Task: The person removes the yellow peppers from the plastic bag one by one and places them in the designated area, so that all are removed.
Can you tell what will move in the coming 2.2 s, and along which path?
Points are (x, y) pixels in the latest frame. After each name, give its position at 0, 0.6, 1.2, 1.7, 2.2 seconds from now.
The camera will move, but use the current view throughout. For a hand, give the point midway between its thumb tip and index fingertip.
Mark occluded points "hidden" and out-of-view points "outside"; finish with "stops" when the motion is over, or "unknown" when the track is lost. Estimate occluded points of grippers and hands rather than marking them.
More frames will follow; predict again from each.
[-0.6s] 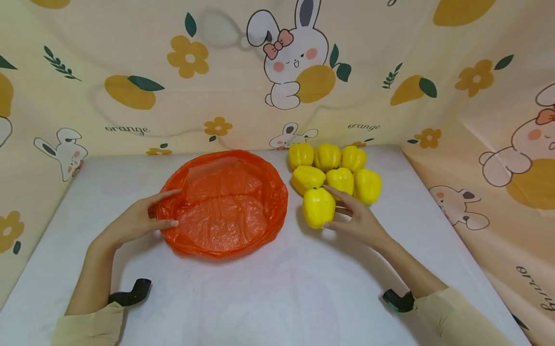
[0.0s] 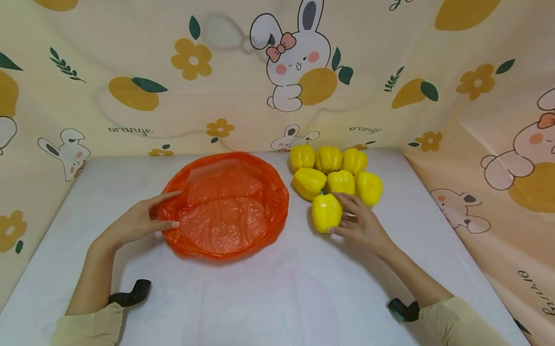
left hand: (187, 208) (186, 208) (170, 203) (153, 204) (144, 206)
right hand: (337, 211) (339, 211) (360, 196) (365, 184) (372, 180)

